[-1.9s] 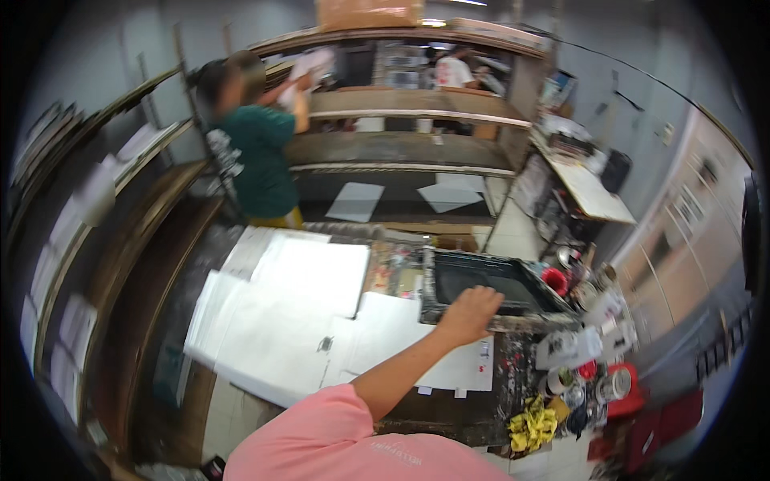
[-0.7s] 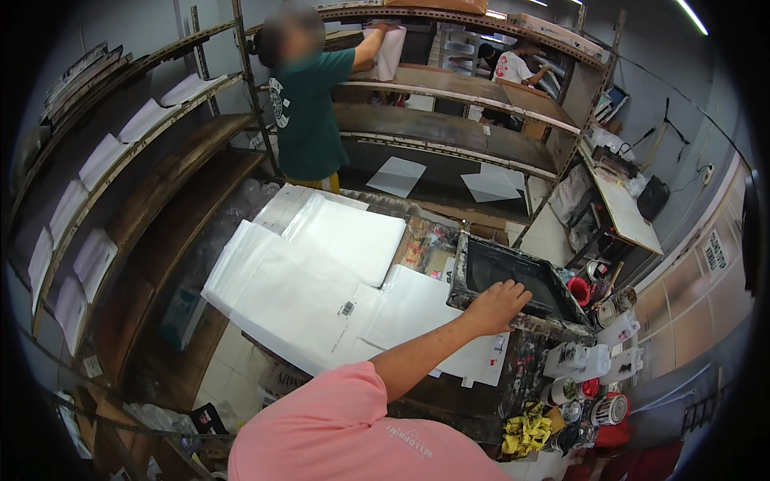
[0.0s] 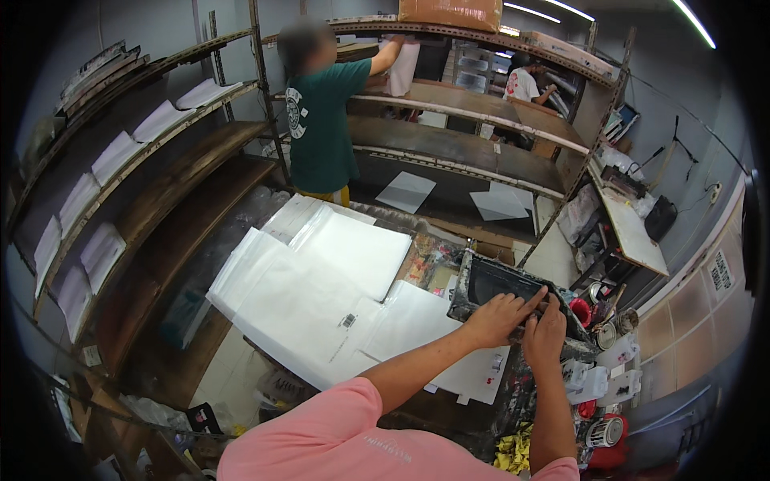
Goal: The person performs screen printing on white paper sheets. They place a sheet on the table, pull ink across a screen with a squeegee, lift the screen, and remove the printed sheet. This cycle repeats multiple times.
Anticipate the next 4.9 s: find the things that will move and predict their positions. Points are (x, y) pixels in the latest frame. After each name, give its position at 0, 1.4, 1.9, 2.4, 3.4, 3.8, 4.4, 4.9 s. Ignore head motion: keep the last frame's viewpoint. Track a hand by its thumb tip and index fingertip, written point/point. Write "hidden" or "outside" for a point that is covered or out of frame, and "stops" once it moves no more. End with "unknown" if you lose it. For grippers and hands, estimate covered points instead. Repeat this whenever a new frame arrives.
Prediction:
ink-stained screen printing frame: (517, 301) (495, 331) (495, 331) (495, 331) (495, 331) (500, 324) (520, 294) (527, 298)
small black squeegee: hidden (496, 354) (477, 384) (479, 342) (481, 381) (501, 363) (534, 291) (539, 286)
left hand: (510, 337)/(539, 285) (415, 358)/(432, 380) (406, 363)/(408, 391) unknown
right hand: (531, 319)/(545, 295) (502, 365)/(497, 354) (467, 394)/(466, 379) (479, 349)/(477, 338) (480, 394)/(481, 377) (496, 371)/(503, 357) (525, 288)/(540, 289) (528, 282)/(543, 283)

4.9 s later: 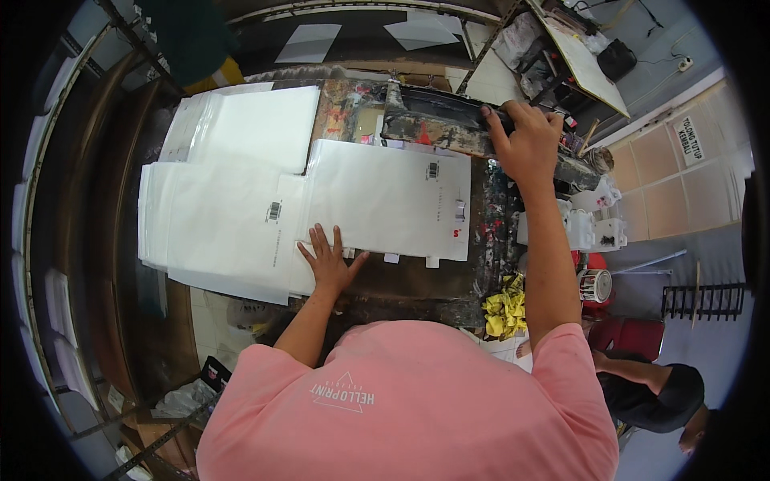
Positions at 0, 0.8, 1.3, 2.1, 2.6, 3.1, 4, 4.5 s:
ink-stained screen printing frame: (484, 132) (472, 127) (465, 128) (462, 130) (462, 128) (462, 131) (467, 131) (482, 140)
small black squeegee: (503, 118) (508, 121) (508, 128) (513, 144) (511, 143) (505, 148) (496, 148) (496, 157)
white paper sheet: (385, 198) (365, 200) (202, 213) (194, 215) stops
left hand: (366, 256)/(334, 226) (339, 197)/(324, 169) (154, 243)/(130, 220) (167, 259)/(145, 247) (173, 257)/(142, 262) (195, 254)/(179, 248) (335, 252)/(326, 239) (314, 133)/(305, 110)
right hand: (486, 113)/(507, 114) (497, 114)/(513, 113) (499, 124)/(510, 121) (503, 136)/(509, 133) (501, 138)/(508, 134) (497, 142)/(505, 137) (478, 144)/(498, 142) (472, 153)/(497, 154)

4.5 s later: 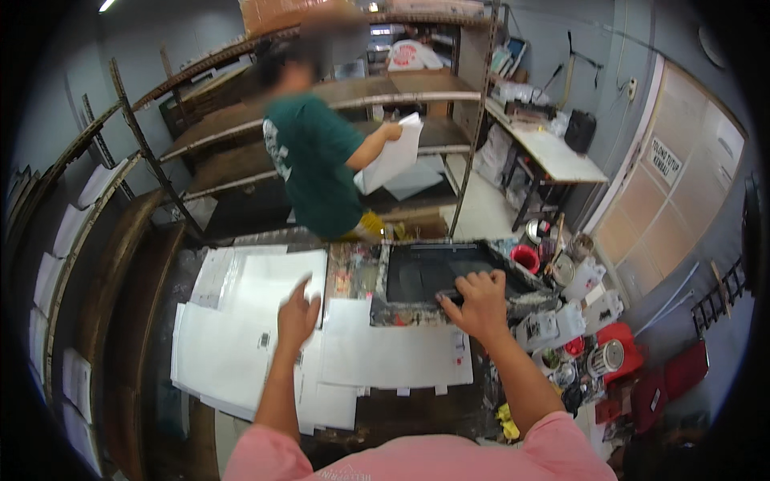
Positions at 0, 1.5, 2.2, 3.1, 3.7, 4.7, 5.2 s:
ink-stained screen printing frame: (455, 279) (439, 281) (442, 277) (449, 284) (446, 284) (440, 283) (446, 276)
small black squeegee: (460, 295) (454, 294) (455, 277) stops
left hand: (317, 299)/(308, 280) (404, 404)/(397, 398) (417, 414)/(410, 407) (425, 384)/(425, 366) (448, 379)/(456, 361) (442, 402)/(431, 374) (436, 413)/(419, 380)
right hand: (439, 298)/(460, 291) (439, 296)/(457, 288) (441, 282)/(458, 273) (435, 288)/(457, 280) (435, 290)/(456, 279) (443, 285)/(458, 272) (441, 285)/(459, 277)

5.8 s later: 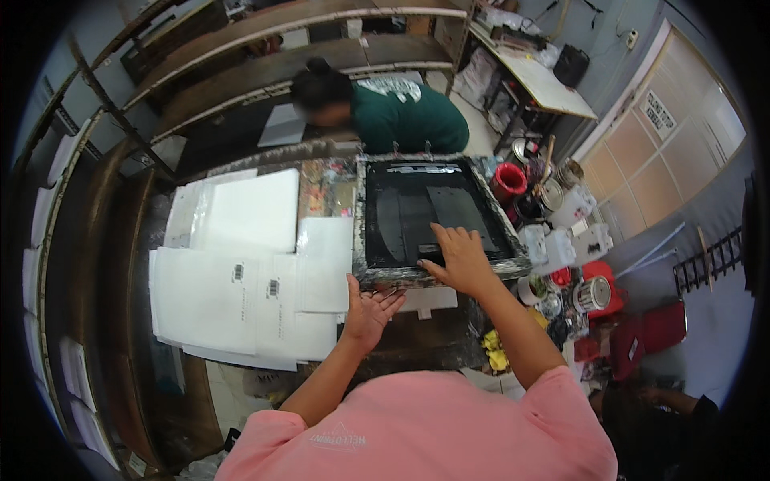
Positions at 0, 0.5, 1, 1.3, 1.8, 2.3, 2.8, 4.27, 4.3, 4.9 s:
ink-stained screen printing frame: (433, 219) (423, 230) stops
small black squeegee: (438, 251) (432, 211) (414, 188) (420, 184) (429, 278) (428, 287) (413, 254) (435, 290) stops
left hand: (348, 273)/(387, 277) (354, 300)/(381, 307) (356, 309)/(380, 313) (354, 304)/(379, 310) (358, 298)/(385, 307) (352, 300)/(372, 320) (351, 308)/(368, 333) (365, 299)/(378, 301) (364, 299)/(378, 301) (356, 302)/(374, 310)
right hand: (431, 259)/(438, 232) (440, 220)/(430, 205) (416, 194)/(407, 185) (424, 193)/(422, 180) (441, 285)/(428, 272) (431, 299)/(423, 288) (417, 259)/(409, 248) (441, 302)/(434, 284) (441, 303)/(434, 284) (438, 308)/(430, 288)

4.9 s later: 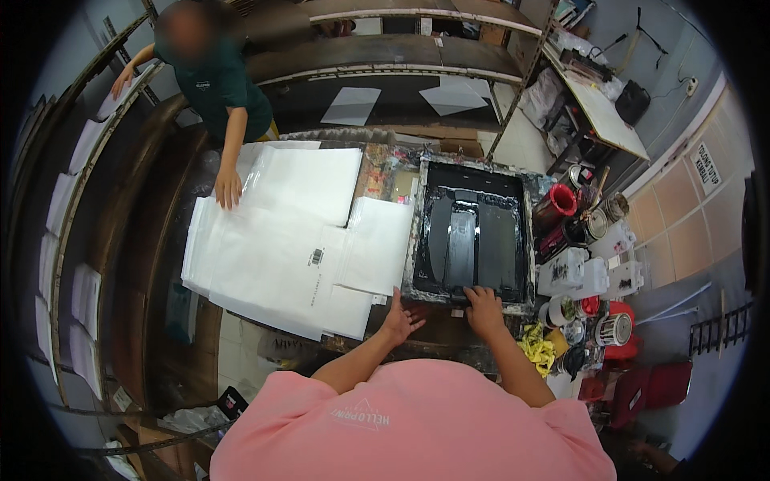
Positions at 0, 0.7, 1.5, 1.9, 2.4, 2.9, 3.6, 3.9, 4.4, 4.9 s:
left hand: (396, 288)/(408, 301) (396, 287)/(411, 297) (403, 285)/(415, 294) (404, 287)/(421, 300) (390, 286)/(410, 299) (398, 288)/(421, 299) (401, 287)/(421, 296) (399, 286)/(422, 299) (395, 286)/(414, 298) (390, 270)/(407, 287)
right hand: (471, 311)/(468, 290) (472, 310)/(469, 288) (476, 306)/(474, 285) (474, 307)/(473, 286) (511, 338)/(530, 324) (536, 335)/(547, 322) (483, 330)/(487, 309) (495, 332)/(498, 310) (527, 347)/(548, 325) (569, 426)/(572, 430)

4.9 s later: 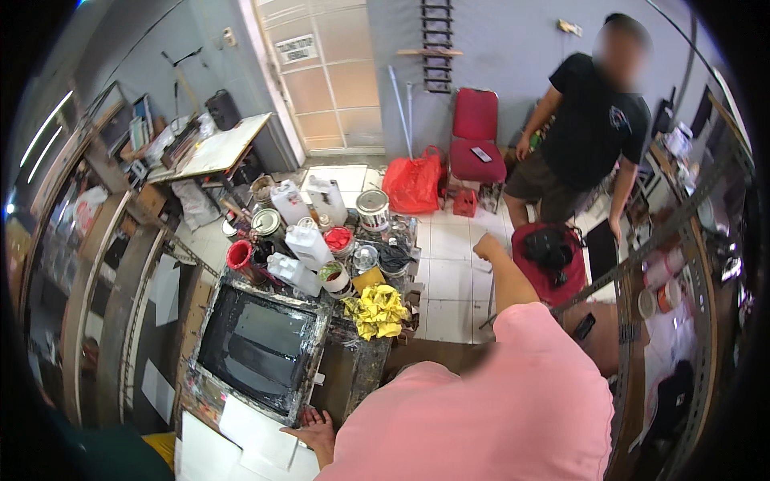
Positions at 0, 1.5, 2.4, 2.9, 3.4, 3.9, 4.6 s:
left hand: (278, 427)/(301, 411) (281, 430)/(307, 412) (273, 429)/(299, 414) (271, 427)/(297, 412) (270, 427)/(297, 411) (278, 429)/(306, 412) (290, 431)/(317, 411)
right hand: (477, 249)/(485, 243) (458, 324)/(464, 320) (416, 355)/(421, 352) (386, 359)/(391, 355) (385, 366)/(389, 360) (373, 366)/(373, 360) (311, 385)/(298, 377)

